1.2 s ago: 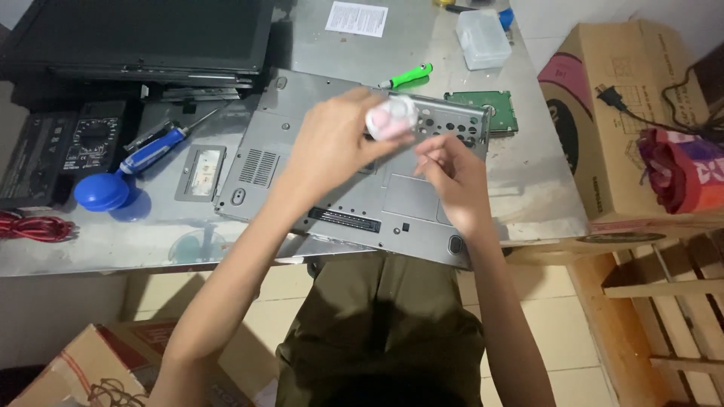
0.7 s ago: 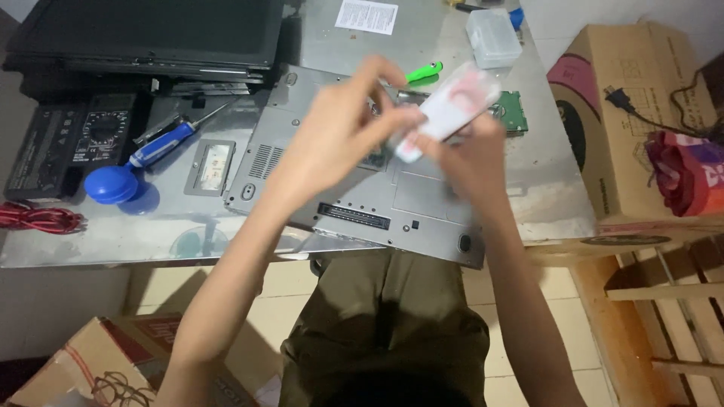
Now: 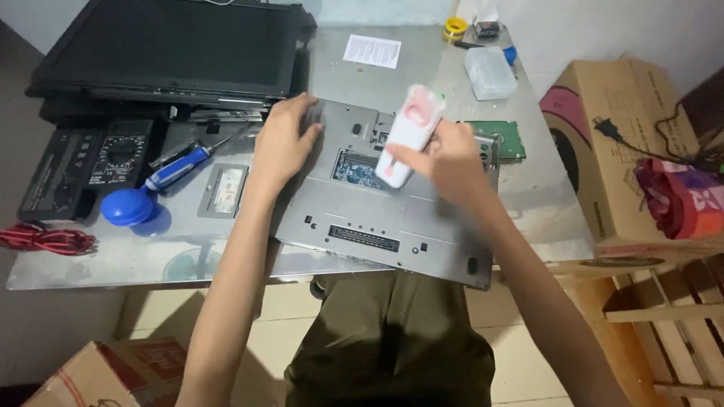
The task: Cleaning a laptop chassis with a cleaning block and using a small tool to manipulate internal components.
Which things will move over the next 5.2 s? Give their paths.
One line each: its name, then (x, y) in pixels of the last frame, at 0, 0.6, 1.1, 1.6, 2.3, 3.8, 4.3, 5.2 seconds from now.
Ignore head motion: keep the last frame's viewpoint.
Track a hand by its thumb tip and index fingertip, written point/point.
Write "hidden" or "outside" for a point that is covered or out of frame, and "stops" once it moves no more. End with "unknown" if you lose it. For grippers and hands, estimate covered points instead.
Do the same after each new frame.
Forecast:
white and pink cleaning block: (409, 136) (348, 115) (342, 156) (349, 156) (361, 139) (333, 150) (352, 133) (387, 141)
left hand: (317, 127)/(317, 102) (310, 146)/(315, 118) stops
right hand: (393, 149)/(413, 143) (330, 146)/(355, 141) (334, 184)/(349, 172) (341, 187)/(359, 168) (343, 157)/(354, 145) (333, 174)/(350, 165) (343, 162)/(362, 155) (375, 167)/(400, 170)

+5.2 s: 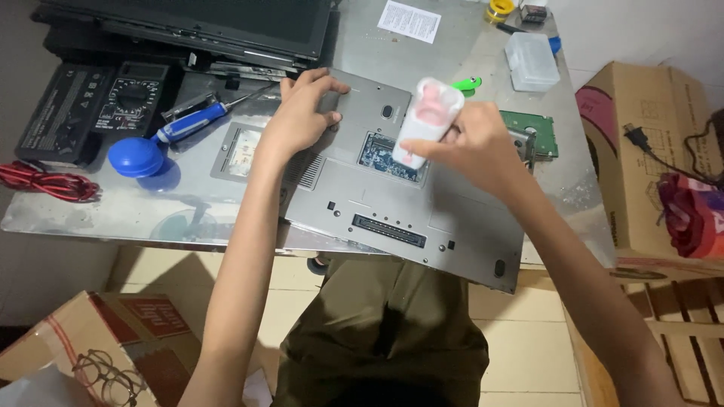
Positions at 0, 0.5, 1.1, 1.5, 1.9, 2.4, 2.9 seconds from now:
white and pink cleaning block: (428, 121) (423, 113) (454, 108) (438, 117) (397, 99) (425, 108) (403, 108)
right hand: (411, 148)/(436, 154) (406, 140)/(444, 148) (432, 139)/(447, 129) (423, 141)/(444, 136) (381, 126)/(401, 116) (409, 132)/(463, 128) (389, 137)/(421, 132)

